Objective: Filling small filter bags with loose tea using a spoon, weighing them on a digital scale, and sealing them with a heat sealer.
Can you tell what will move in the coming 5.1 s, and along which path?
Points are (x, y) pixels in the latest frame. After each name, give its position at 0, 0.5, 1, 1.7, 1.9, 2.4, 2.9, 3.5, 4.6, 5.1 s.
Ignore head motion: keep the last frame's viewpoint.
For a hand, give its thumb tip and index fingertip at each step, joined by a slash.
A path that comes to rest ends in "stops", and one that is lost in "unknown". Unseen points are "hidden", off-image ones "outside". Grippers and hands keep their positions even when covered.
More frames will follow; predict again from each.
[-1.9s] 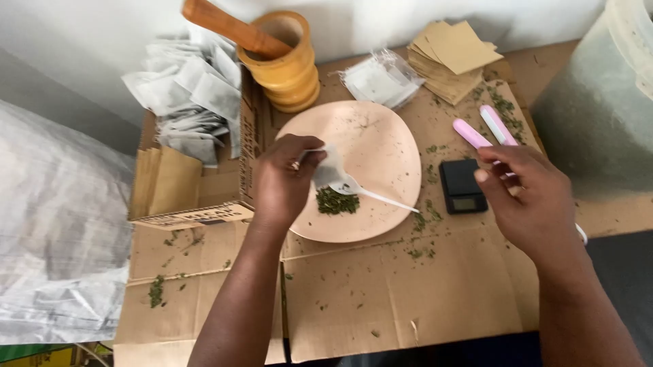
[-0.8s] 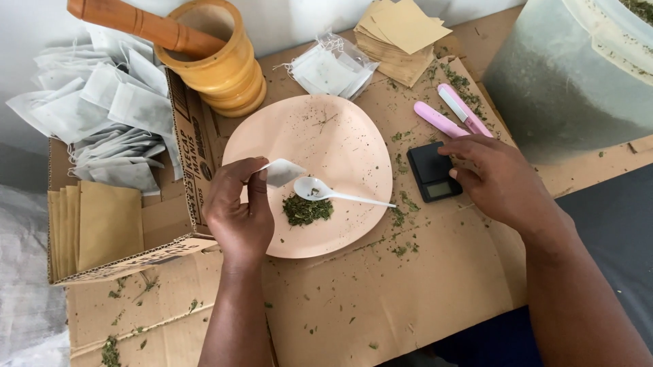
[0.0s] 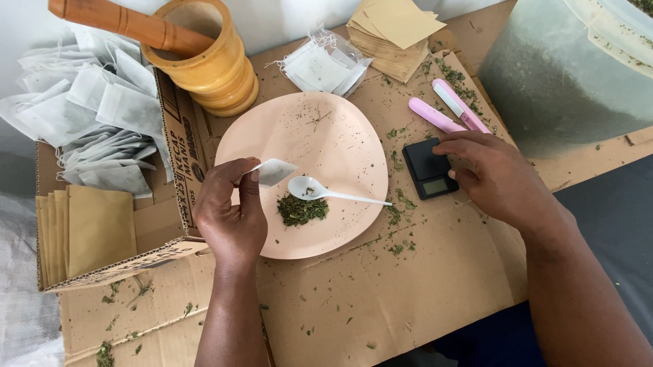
white filter tea bag: (274, 171) (274, 172) (276, 172) (277, 174) (277, 173) (278, 173) (279, 174) (278, 175) (279, 174) (345, 209)
left hand: (249, 170)/(253, 163) (250, 170)/(254, 164) (250, 171)/(255, 165) (253, 172)/(257, 165) (252, 171)/(256, 165) (253, 170)/(257, 164) (256, 172)/(259, 165) (254, 173)/(258, 166) (254, 173)/(260, 167) (326, 200)/(326, 189)
right hand: (463, 171)/(435, 151) (459, 175)/(434, 154) (456, 176)/(433, 154) (459, 176)/(430, 154) (461, 177)/(433, 154) (465, 167)/(436, 148) (460, 166)/(436, 146) (461, 163)/(439, 143) (463, 159)/(443, 140) (382, 207)/(373, 180)

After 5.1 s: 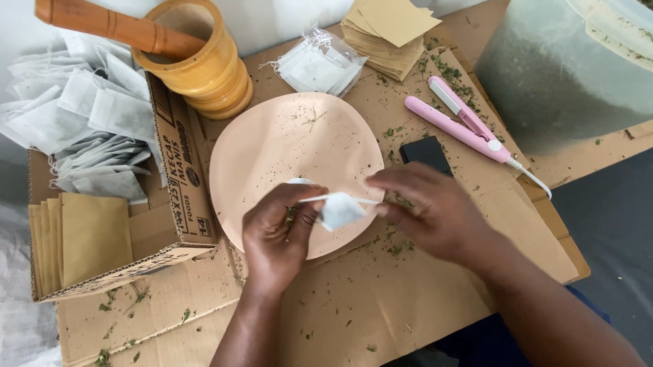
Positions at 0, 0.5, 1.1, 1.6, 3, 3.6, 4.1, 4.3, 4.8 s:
white filter tea bag: (341, 210) (411, 157) (427, 144) (423, 149) stops
left hand: (320, 202)/(320, 191) (309, 195)/(299, 174) (301, 188)/(297, 172) stops
right hand: (378, 208)/(368, 180) (426, 154)/(424, 147) (444, 138)/(436, 118) (458, 129)/(458, 111) (466, 124)/(464, 109) (457, 129)/(453, 115) (435, 126)/(428, 125) (438, 126)/(426, 129) (437, 124)/(426, 131)

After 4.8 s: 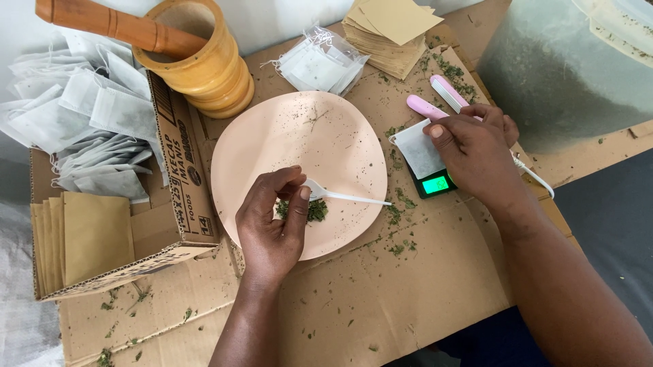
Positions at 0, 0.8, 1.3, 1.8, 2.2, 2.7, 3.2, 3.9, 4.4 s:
white filter tea bag: (420, 149) (315, 193) (283, 184) (269, 180) (270, 181) (288, 186) (295, 189) (295, 171) (300, 170)
white plastic spoon: (334, 195) (334, 195) (334, 195) (326, 191) (322, 184) (324, 164) (320, 179) (329, 166) (329, 167)
left hand: (302, 187)/(299, 170) (330, 202)/(301, 151) (268, 178)/(262, 179) (250, 176)/(255, 180) (249, 175)/(256, 180) (264, 188)/(272, 176) (281, 186)/(286, 168) (276, 188)/(268, 158) (277, 192)/(273, 159)
right hand: (438, 122)/(428, 129) (354, 220)/(331, 183) (341, 203)/(329, 182) (346, 200)/(340, 189) (349, 185)/(343, 176) (356, 163)/(352, 157) (345, 178)/(332, 173) (356, 168)/(348, 161) (355, 167)/(345, 165)

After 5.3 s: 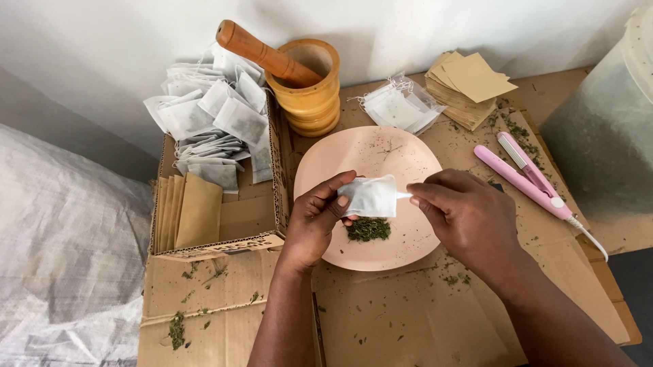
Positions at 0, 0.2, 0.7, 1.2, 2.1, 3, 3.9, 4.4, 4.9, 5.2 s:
white filter tea bag: (369, 197) (369, 199) (369, 196) (369, 192) (370, 193) (363, 188) (354, 181) (335, 168) (330, 168) (349, 174)
white plastic spoon: (403, 195) (402, 197) (401, 197) (402, 195) (402, 195) (397, 193) (410, 184) (419, 191) (393, 214) (396, 218)
left hand: (345, 197)/(351, 173) (345, 198)/(351, 174) (346, 197)/(352, 170) (348, 199)/(350, 170) (350, 199)/(351, 169) (343, 196)/(343, 168) (332, 191)/(330, 165) (320, 190)/(310, 162) (336, 194)/(315, 154) (353, 198)/(336, 161)
right hand: (421, 195)/(408, 186) (419, 197)/(405, 191) (414, 197)/(403, 189) (415, 195)/(403, 186) (412, 196)/(400, 189) (412, 193)/(400, 184) (424, 187)/(419, 177) (437, 195)/(431, 186) (412, 220)/(404, 211) (387, 183)/(383, 172)

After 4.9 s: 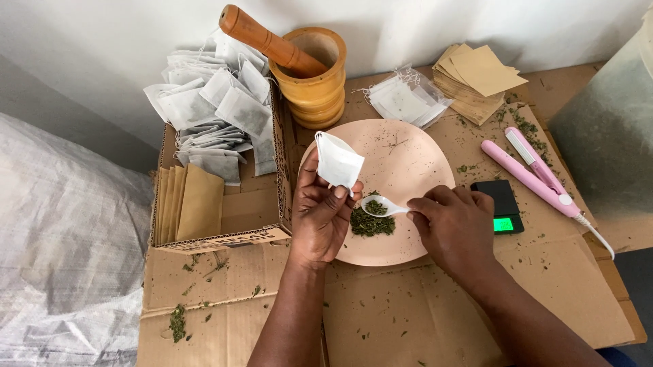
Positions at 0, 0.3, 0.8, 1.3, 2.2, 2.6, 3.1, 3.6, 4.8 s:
white filter tea bag: (338, 161) (357, 168) (375, 185) (388, 193) (526, 182) (445, 225) (388, 202) stops
left hand: (344, 189)/(322, 147) (360, 193)/(343, 154) (375, 195)/(373, 169) (386, 202)/(391, 204) (378, 194)/(378, 182) (431, 238)/(423, 200) (375, 197)/(369, 194) stops
right hand: (419, 215)/(411, 207) (397, 178)/(394, 166) (394, 173)/(390, 165) (399, 185)/(394, 182) (550, 172)/(541, 167) (461, 215)/(453, 206) (536, 195)/(515, 185) (530, 208)/(502, 199) (533, 209)/(505, 195)

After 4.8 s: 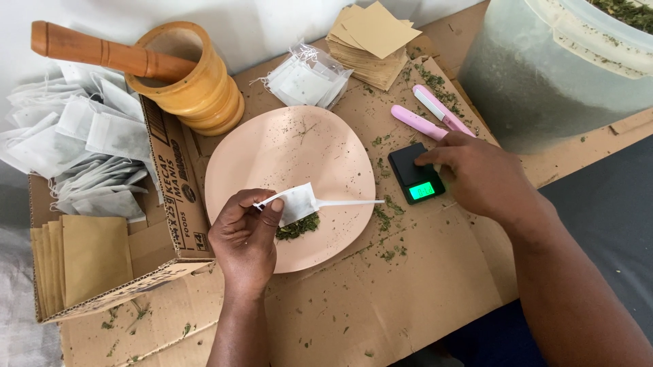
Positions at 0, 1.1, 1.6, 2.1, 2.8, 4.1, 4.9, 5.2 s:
white filter tea bag: (294, 203) (295, 203) (296, 203) (318, 211) (407, 138) (415, 155) stops
left hand: (277, 200)/(271, 199) (278, 201)/(272, 195) (279, 202)/(272, 196) (303, 208)/(296, 205) (278, 203)/(276, 190) stops
right hand: (445, 170)/(418, 160) (441, 180)/(431, 154) (440, 182)/(431, 157) (347, 215)/(340, 192) (433, 144)/(426, 140) (465, 128)/(460, 124) (461, 126)/(457, 125) (459, 127)/(459, 124)

